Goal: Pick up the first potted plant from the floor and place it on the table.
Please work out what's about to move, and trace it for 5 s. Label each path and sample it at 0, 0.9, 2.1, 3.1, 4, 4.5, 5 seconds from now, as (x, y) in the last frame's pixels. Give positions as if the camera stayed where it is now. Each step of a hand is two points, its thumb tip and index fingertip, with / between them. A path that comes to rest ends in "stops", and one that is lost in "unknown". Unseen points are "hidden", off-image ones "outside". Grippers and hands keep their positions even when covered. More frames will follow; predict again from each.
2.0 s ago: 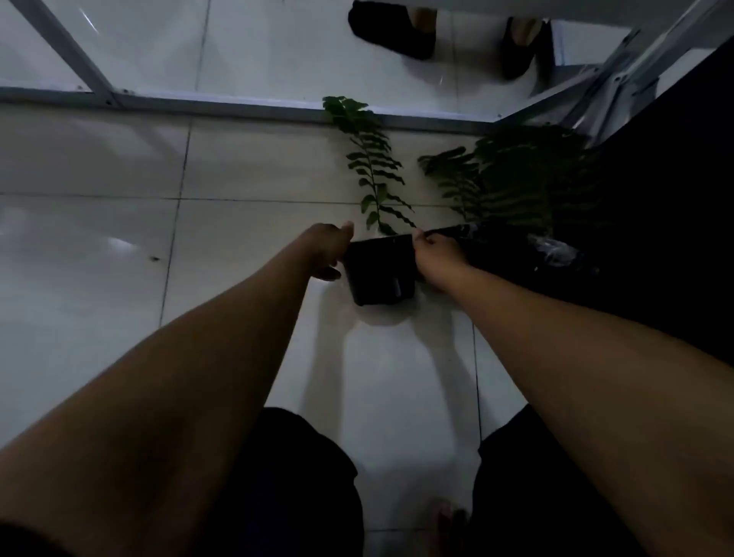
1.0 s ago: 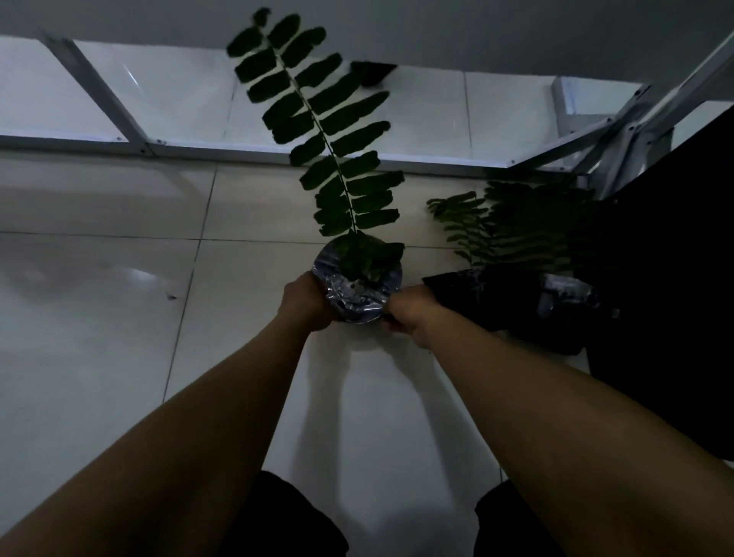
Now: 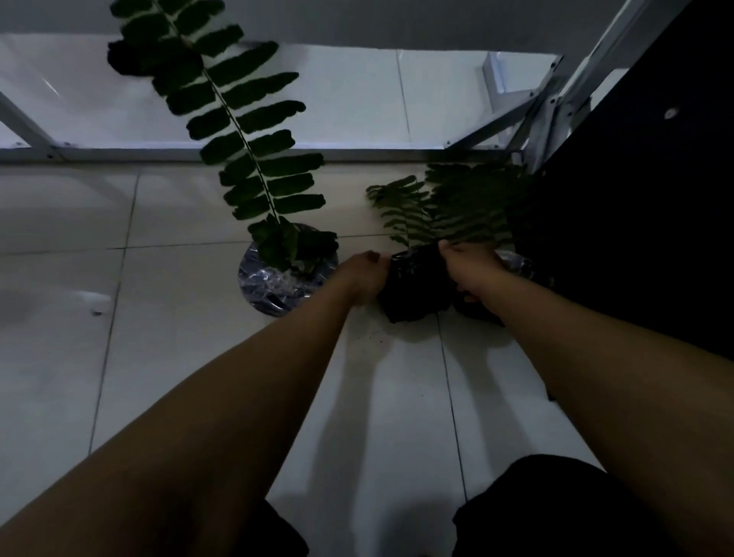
potted fern with tall narrow frond: (287, 266) (287, 266) (287, 266) (287, 266) (293, 270) (287, 271) (248, 148)
potted fern with small short frond: (415, 273) (399, 263) (393, 245) stops
potted fern with large broad frond: (507, 262) (507, 262) (504, 280) (502, 261) (495, 248) stops
left hand: (388, 249)/(379, 257) (388, 291)/(383, 292) (490, 252)/(473, 253) (476, 281)/(474, 279) (243, 265)/(225, 266) (247, 281)/(248, 285) (137, 110)/(168, 159)
right hand: (441, 238)/(440, 256) (435, 270)/(434, 272) (543, 263)/(535, 275) (511, 274)/(525, 285) (321, 272)/(337, 263) (313, 270)/(340, 259) (316, 139)/(314, 145)

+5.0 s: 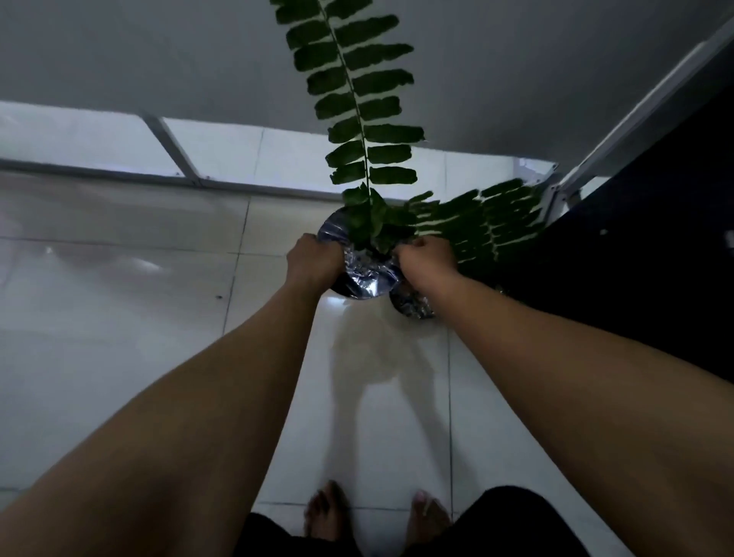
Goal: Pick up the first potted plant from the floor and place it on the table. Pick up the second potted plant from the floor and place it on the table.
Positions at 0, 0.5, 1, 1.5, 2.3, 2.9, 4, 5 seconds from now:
potted fern with tall narrow frond: (367, 250) outside hidden hidden hidden hidden hidden hidden
right hand: (399, 253)/(398, 256) outside unknown

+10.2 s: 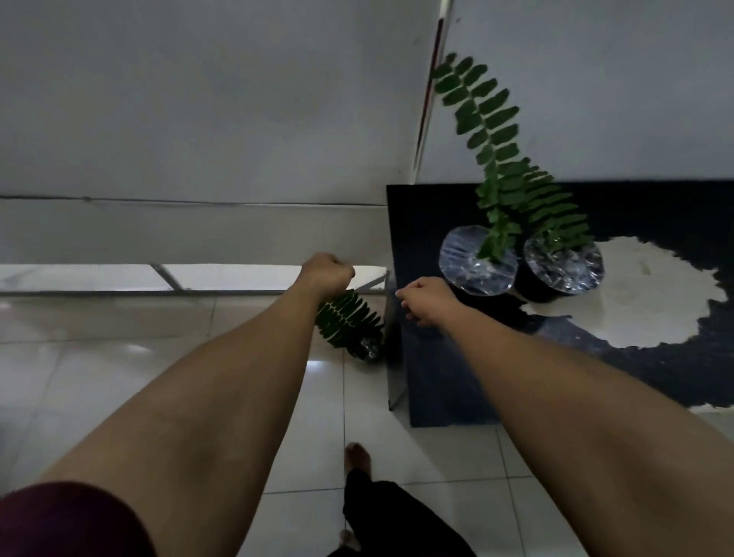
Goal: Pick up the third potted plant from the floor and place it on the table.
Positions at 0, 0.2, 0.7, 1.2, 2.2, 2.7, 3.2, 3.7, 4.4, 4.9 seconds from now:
potted fern with large broad frond: (365, 342) (365, 342) (365, 342) (352, 341) (314, 312) (266, 234) (317, 201) (472, 255) outside outside
left hand: (350, 273)/(349, 275) (313, 264)/(316, 268) (308, 313)/(305, 319) (335, 347)/(337, 349) (306, 313)/(306, 315) (248, 241)/(253, 246) (282, 205)/(286, 210) (389, 247)/(389, 247) (633, 265)/(609, 257) (687, 269)/(663, 253)
right hand: (397, 294)/(401, 301) (359, 285)/(360, 290) (342, 337)/(350, 341) (363, 343)/(372, 341) (332, 310)/(346, 312) (318, 229)/(323, 240) (369, 193)/(377, 209) (488, 227)/(490, 246) outside/(724, 298) outside

